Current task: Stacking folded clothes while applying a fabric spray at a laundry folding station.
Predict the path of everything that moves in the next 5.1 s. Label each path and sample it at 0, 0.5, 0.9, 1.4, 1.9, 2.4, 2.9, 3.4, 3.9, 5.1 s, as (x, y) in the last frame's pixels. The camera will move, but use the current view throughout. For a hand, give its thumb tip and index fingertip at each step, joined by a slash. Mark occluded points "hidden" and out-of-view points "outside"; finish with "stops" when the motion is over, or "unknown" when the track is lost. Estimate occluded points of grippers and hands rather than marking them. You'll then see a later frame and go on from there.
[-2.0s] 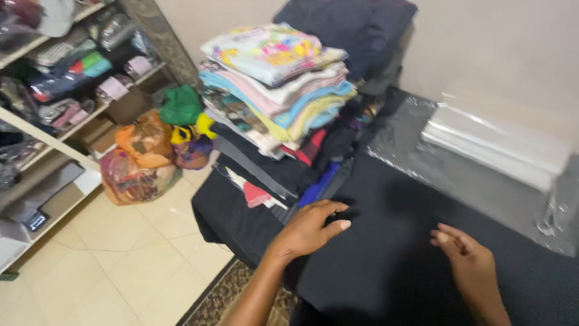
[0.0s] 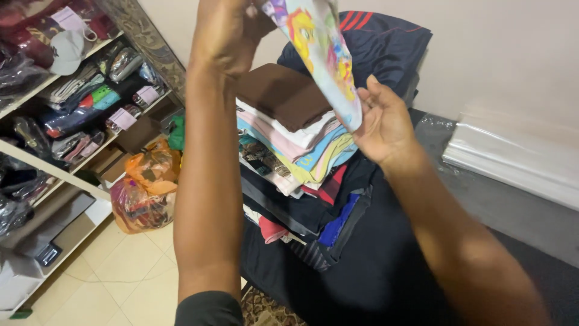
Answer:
folded cartoon pony print garment: (321, 54) (416, 179) (495, 313) (485, 318) (486, 316) (486, 316) (482, 324) outside stops
right hand: (373, 84)/(350, 90) (474, 208)/(477, 167) outside/(548, 318) outside outside/(512, 320) (470, 309)/(479, 282) (514, 321)/(519, 314) outside/(526, 316) outside/(541, 314) outside

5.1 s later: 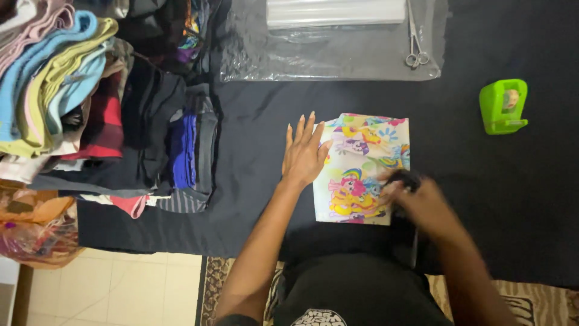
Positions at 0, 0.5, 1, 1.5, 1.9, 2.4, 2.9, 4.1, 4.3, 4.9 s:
black spray bottle: (404, 217) (403, 218) (423, 212) (398, 231) (452, 239) (544, 105) (498, 112) stops
left hand: (329, 143)/(321, 123) (327, 144)/(319, 124) (327, 144)/(319, 123) (328, 143)/(320, 123) (328, 142)/(319, 122) (327, 141)/(319, 123) (329, 148)/(319, 124) outside outside outside
right hand: (395, 190)/(389, 188) (380, 208)/(380, 204) (398, 176)/(400, 176) (380, 218)/(377, 214) (430, 203)/(426, 198) (546, 86)/(575, 72) (515, 126)/outside (11, 72)/(8, 47) outside outside

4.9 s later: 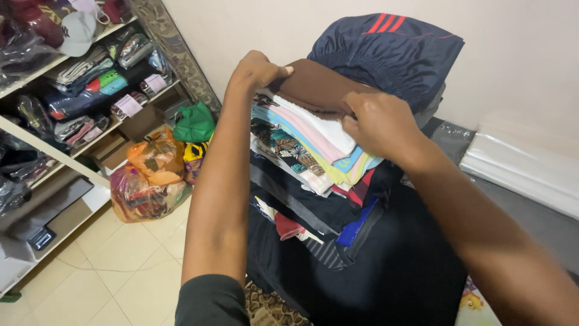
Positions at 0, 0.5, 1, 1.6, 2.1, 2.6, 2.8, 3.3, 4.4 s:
folded brown garment: (318, 88) (326, 69) (418, 180) outside outside outside outside stops
left hand: (288, 71)/(269, 75) (301, 104)/(334, 103) (315, 169)/(376, 157) outside/(493, 299) (482, 324)/(461, 302) outside/(512, 309) outside/(480, 278) outside/(510, 304) outside/(459, 286)
right hand: (350, 118)/(351, 109) (368, 72)/(365, 52) (514, 272)/(512, 240) outside outside outside outside outside outside

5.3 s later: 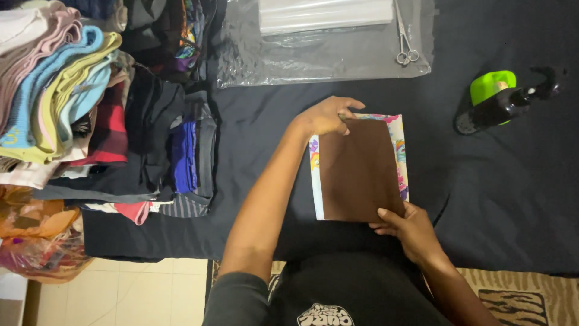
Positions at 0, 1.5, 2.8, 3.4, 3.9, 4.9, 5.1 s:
folded cartoon pony print garment: (399, 158) (375, 193) (360, 200) (353, 199) stops
folded brown garment: (359, 170) (355, 160) (346, 156) stops
black spray bottle: (499, 108) (499, 108) (499, 108) (499, 108) (502, 107) (411, 196) (404, 204)
left hand: (347, 135)/(363, 109) (307, 156)/(296, 123) (308, 155)/(283, 136) (326, 153)/(308, 127) (306, 147)/(283, 131) (331, 152)/(320, 130) (332, 152)/(320, 129)
right hand: (380, 211)/(382, 206) (405, 172)/(412, 166) (384, 159)/(402, 134) (365, 158)/(377, 133) (509, 91)/(538, 64) (384, 163)/(386, 170) (373, 182)/(378, 181)

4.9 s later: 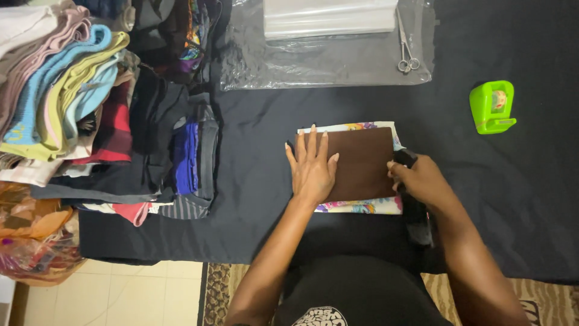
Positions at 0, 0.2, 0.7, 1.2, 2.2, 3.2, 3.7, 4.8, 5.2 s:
folded white shirt with pink bow: (25, 30) (25, 30) (25, 30) (25, 30) (25, 30) outside outside (352, 168) (340, 160)
black spray bottle: (413, 201) (407, 209) (475, 139) (503, 96) hidden hidden hidden (468, 97) (468, 97)
left hand: (336, 157)/(325, 135) (336, 156)/(325, 134) (334, 156)/(323, 136) (334, 155)/(322, 133) (258, 165)/(243, 136) outside outside (302, 192)/(304, 151) (292, 175)/(289, 147)
right hand: (388, 168)/(389, 175) (377, 187)/(381, 186) (465, 123)/(466, 116) (503, 75)/(566, 51) (343, 151)/(352, 127) (19, 135)/(1, 98) (84, 61)/(103, 48) (395, 163)/(391, 149) (381, 153)/(399, 128)

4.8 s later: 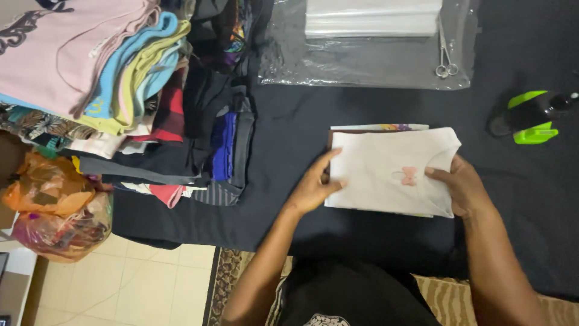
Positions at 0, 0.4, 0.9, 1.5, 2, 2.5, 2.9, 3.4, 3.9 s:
folded white shirt with pink bow: (391, 172) (377, 164) stops
black spray bottle: (529, 112) (529, 112) (529, 112) (529, 112) (529, 112) (529, 112) (520, 128) (406, 197) (433, 180)
left hand: (337, 193)/(342, 153) (326, 176)/(324, 148) (366, 159)/(358, 135) (368, 157)/(355, 133) (339, 155)/(329, 135) (328, 154)/(320, 137) (330, 142)/(325, 130) (328, 138)/(325, 138) (327, 140)/(324, 138)
right hand: (431, 170)/(427, 156) (417, 160)/(434, 136) (370, 162)/(382, 136) (371, 165)/(380, 141) (400, 166)/(412, 142) (549, 114)/(550, 119) (541, 101)/(534, 98) (380, 197)/(378, 194) (411, 167)/(408, 173)

